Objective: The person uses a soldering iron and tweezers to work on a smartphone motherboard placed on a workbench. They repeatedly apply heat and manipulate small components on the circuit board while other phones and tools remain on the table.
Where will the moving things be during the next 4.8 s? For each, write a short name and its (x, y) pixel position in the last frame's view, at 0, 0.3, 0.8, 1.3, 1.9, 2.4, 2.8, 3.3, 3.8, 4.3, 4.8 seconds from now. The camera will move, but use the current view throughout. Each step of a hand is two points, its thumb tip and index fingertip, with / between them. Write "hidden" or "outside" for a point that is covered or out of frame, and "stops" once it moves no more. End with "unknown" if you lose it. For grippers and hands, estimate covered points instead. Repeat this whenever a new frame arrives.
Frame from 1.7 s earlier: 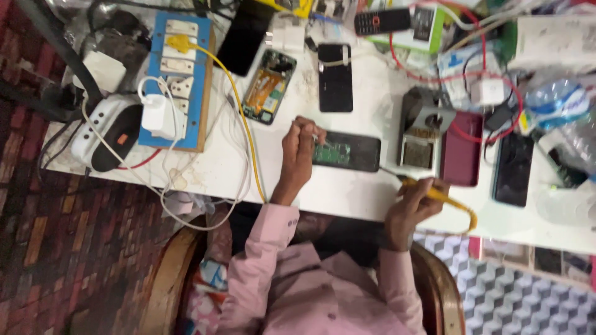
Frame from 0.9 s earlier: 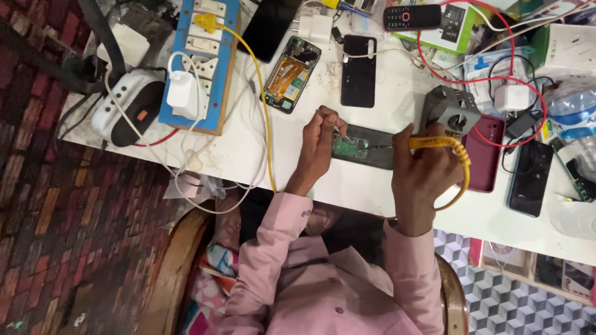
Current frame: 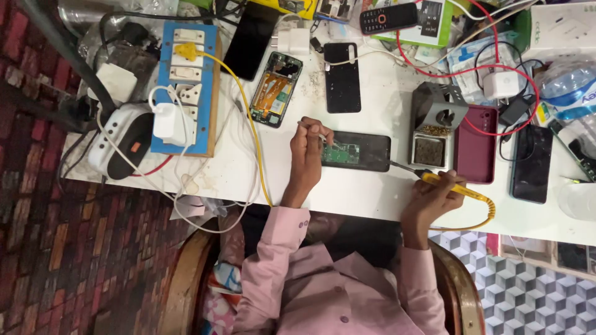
yellow soldering iron: (432, 178) (429, 177) (429, 173) (426, 175) (426, 173) (426, 175) (429, 176) (425, 175) (425, 172) (423, 177) (420, 176)
right hand: (453, 171)/(439, 179) (447, 168)/(438, 178) (447, 166)/(437, 174) (443, 166)/(435, 174) (445, 165)/(433, 170) (444, 167)/(437, 178) (450, 169)/(439, 178) (444, 167)/(437, 177) (444, 165)/(433, 174) (438, 168)/(434, 179) (439, 170)/(432, 177)

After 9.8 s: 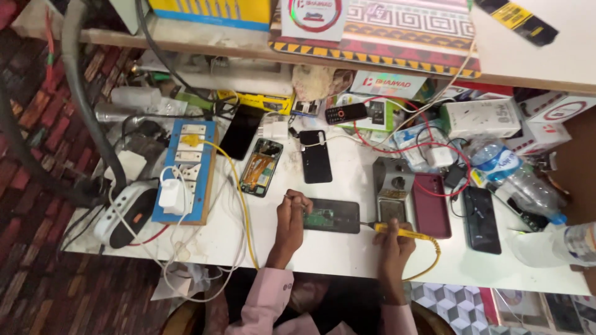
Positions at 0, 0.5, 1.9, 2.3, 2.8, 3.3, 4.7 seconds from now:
right hand: (395, 219)/(386, 228) (393, 217)/(387, 226) (403, 225)/(397, 231) (394, 223)/(390, 232) (398, 227)/(393, 235) stops

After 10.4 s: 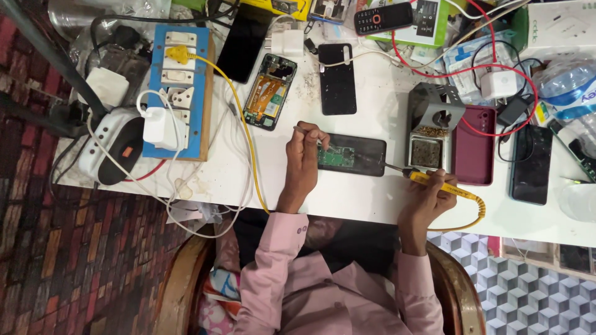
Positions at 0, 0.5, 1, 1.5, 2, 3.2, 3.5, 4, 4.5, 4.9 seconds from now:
metal tweezers: (313, 138) (313, 139) (313, 139) (313, 138) (314, 135) (318, 140) (320, 144) stops
left hand: (312, 129)/(318, 139) (314, 131)/(317, 141) (313, 131)/(318, 140) (313, 129)/(318, 139) (315, 131)/(321, 139) (319, 132)/(325, 142) (320, 138)/(326, 147) stops
right hand: (442, 172)/(429, 181) (441, 171)/(430, 180) (441, 175)/(430, 181) (455, 180)/(440, 183) (445, 172)/(432, 179) stops

